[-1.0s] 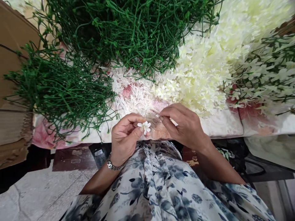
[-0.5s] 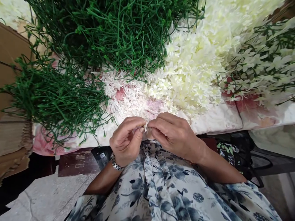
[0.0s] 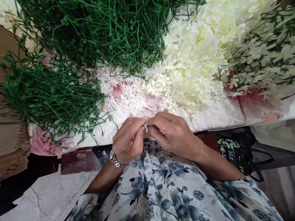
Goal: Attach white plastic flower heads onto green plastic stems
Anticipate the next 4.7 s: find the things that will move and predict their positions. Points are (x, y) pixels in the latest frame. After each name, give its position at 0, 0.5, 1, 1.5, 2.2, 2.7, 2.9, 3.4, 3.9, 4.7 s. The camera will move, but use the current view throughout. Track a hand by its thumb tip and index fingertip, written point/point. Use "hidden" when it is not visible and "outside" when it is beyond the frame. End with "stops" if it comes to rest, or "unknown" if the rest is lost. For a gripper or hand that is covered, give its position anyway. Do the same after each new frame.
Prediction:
white plastic flower head: hidden hidden hidden hidden hidden (140, 117) (140, 117) (146, 114) (149, 117) (149, 120)
left hand: (142, 128)/(146, 119) (146, 131)/(150, 130) (158, 126)/(169, 117) (162, 116)/(166, 112) (151, 117)/(160, 115) (133, 122)/(140, 118) (133, 121)/(139, 118) (142, 118)/(146, 112) (142, 120)/(149, 114) (146, 122)/(151, 109)
right hand: (152, 125)/(148, 128) (155, 134)/(150, 131) (183, 124)/(178, 123) (186, 113)/(185, 110) (179, 115)/(175, 111) (156, 112)/(156, 114) (155, 107)/(154, 111) (163, 113)/(159, 114) (159, 119)/(155, 120) (155, 121)/(152, 122)

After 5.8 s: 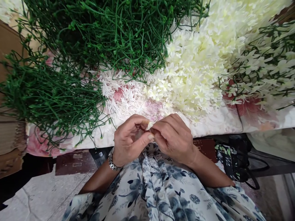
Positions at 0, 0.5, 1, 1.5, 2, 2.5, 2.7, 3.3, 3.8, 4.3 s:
white plastic flower head: (150, 126) (146, 123) (147, 123) (147, 128) (149, 134) hidden hidden hidden hidden hidden
left hand: (153, 134)/(151, 125) (146, 122)/(144, 123) (145, 122)/(145, 122) (143, 132)/(149, 127) (146, 133)/(151, 132) (140, 117)/(146, 110) (138, 117)/(141, 111) (140, 121)/(145, 114) (136, 120)/(142, 115) (135, 124)/(141, 117)
right hand: (154, 130)/(152, 129) (156, 125)/(151, 128) (155, 125)/(151, 128) (154, 128)/(149, 131) (152, 134)/(149, 135) (157, 105)/(159, 111) (163, 108)/(160, 104) (180, 118)/(177, 114) (166, 113)/(163, 112) (159, 116)/(154, 113)

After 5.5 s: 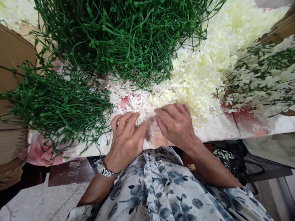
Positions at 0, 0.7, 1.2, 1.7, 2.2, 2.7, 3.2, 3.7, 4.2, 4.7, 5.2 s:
white plastic flower head: hidden hidden hidden (177, 123) (171, 132) (164, 134) (162, 135) (162, 135) (159, 133) (160, 135) (158, 137)
left hand: (142, 131)/(148, 124) (150, 135)/(157, 132) (164, 127)/(170, 124) (172, 124)/(176, 125) (169, 133)/(169, 128) (163, 134)/(168, 129) (161, 134)/(166, 131) (161, 135)/(162, 129) (158, 133)/(161, 130) (158, 138)/(162, 130) (155, 136)/(161, 134)
right hand: (159, 116)/(156, 113) (166, 134)/(164, 135) (195, 129)/(200, 127) (198, 128)/(197, 124) (181, 135)/(177, 135) (173, 135)/(168, 136) (171, 134)/(165, 137) (171, 135)/(165, 138) (168, 134)/(162, 137) (167, 134)/(164, 135) (162, 136)/(161, 136)

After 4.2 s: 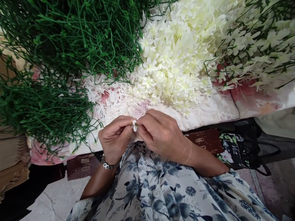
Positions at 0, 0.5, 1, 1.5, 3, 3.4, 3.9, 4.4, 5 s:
white plastic flower head: hidden hidden hidden hidden hidden hidden (171, 115) (155, 122) (151, 125)
left hand: (136, 126)/(136, 122) (138, 130)/(139, 123) (133, 129)/(137, 126) (116, 126)/(114, 112) (163, 119)/(167, 121) (189, 112)/(189, 113) (168, 116)/(169, 118) (150, 125)/(154, 124) (145, 131)/(147, 124)
right hand: (143, 125)/(140, 129) (142, 126)/(140, 127) (139, 128)/(137, 128) (144, 102)/(141, 104) (206, 114)/(202, 116) (211, 112)/(209, 113) (186, 127)/(185, 128) (163, 124)/(160, 127) (156, 127)/(154, 126)

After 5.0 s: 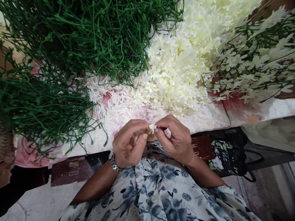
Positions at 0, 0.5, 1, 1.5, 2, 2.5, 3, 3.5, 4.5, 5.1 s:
white plastic flower head: (153, 128) (148, 133) hidden hidden hidden hidden hidden hidden hidden hidden
small white plastic stamen: hidden hidden hidden hidden hidden hidden (142, 130) (161, 124) (169, 116) hidden
left hand: (146, 134)/(150, 126) (147, 133)/(150, 133) (109, 121)/(112, 116) (116, 113)/(120, 116) (116, 120)/(119, 120) (116, 122)/(121, 123) (136, 130)/(141, 130) (156, 122)/(162, 123) (153, 110)/(156, 112) (148, 120)/(152, 122)
right hand: (157, 130)/(155, 130) (153, 132)/(150, 133) (149, 109)/(147, 113) (147, 116)/(143, 109) (123, 115)/(125, 117) (134, 117)/(133, 121) (146, 133)/(142, 128) (165, 126)/(162, 122) (173, 118)/(172, 119) (164, 120)/(161, 124)

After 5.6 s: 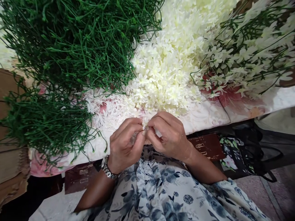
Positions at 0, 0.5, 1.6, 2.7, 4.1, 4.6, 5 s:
white plastic flower head: (145, 126) (143, 135) hidden hidden hidden hidden hidden
left hand: (141, 132)/(145, 130) (139, 136)/(144, 134) (113, 129)/(117, 131) (149, 115)/(155, 112) (144, 131)/(143, 132) (143, 132)/(144, 128) (140, 136)/(144, 136)
right hand: (150, 127)/(150, 130) (149, 136)/(144, 139) (135, 116)/(132, 112) (177, 117)/(175, 116) (149, 134)/(147, 135) stops

